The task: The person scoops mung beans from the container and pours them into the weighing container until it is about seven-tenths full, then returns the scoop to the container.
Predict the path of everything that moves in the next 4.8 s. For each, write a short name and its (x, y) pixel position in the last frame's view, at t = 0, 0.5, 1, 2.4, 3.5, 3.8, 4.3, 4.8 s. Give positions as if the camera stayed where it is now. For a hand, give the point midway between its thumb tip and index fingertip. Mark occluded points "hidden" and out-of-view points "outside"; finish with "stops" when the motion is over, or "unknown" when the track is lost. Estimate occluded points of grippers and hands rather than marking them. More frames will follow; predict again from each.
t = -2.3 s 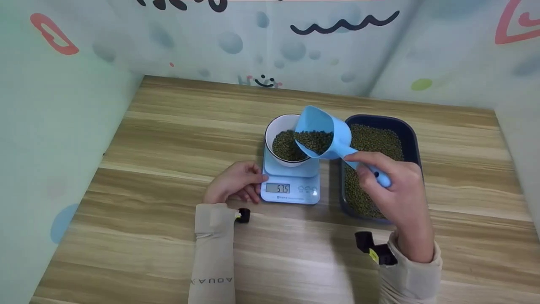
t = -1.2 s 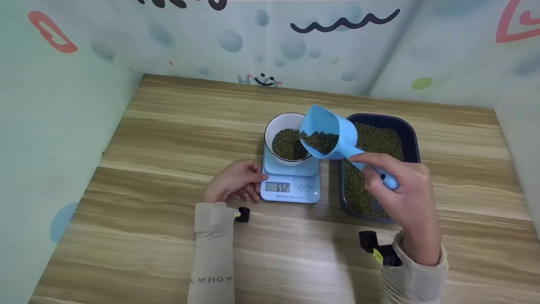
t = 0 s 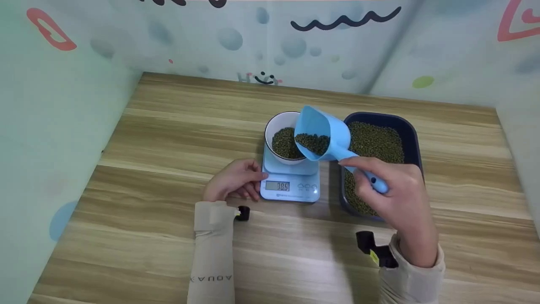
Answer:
light blue plastic scoop: (330, 141) (332, 143) (336, 142) (320, 133) (313, 127) (310, 127) stops
right hand: (353, 164) (351, 165) (354, 163) (328, 158) (331, 153) (330, 156) stops

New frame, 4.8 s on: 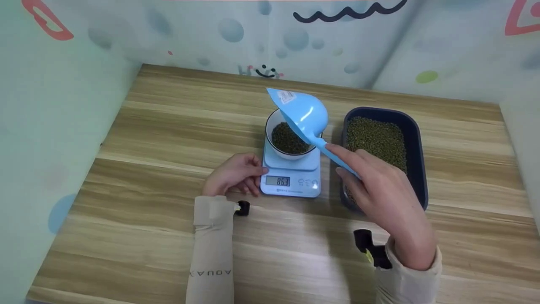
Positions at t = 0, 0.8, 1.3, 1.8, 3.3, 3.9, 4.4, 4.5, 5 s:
light blue plastic scoop: (309, 123) (402, 115) (409, 171) (398, 185) (394, 182) (398, 172) (392, 168) (392, 168) (399, 171)
right hand: (333, 154) (416, 144) (449, 149) (427, 145) (425, 189) (432, 182) (419, 183) (416, 180) (425, 178)

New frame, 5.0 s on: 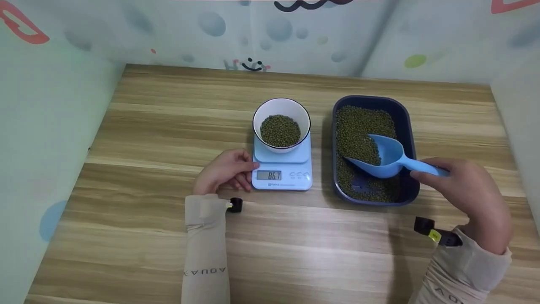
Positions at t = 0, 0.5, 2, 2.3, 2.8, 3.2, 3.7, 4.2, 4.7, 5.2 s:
light blue plastic scoop: (389, 158) (397, 158) (405, 149) (409, 142) (409, 133) (411, 117) (389, 106) (359, 105) (336, 113) (324, 112)
right hand: (415, 164) (427, 166) (441, 163) (443, 162) (443, 154) (444, 144) (421, 136) (390, 131) (372, 134) (355, 130)

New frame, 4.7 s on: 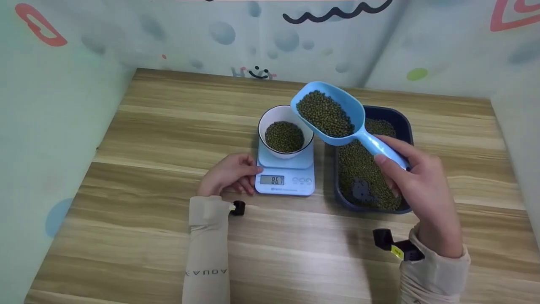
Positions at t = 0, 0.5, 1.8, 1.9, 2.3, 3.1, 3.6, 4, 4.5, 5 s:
light blue plastic scoop: (340, 121) (328, 120) (332, 118) (333, 119) (332, 119) (335, 117) (333, 118) (332, 120) stops
right hand: (374, 142) (359, 138) (358, 135) (357, 135) (356, 136) (360, 134) (358, 137) (357, 138) stops

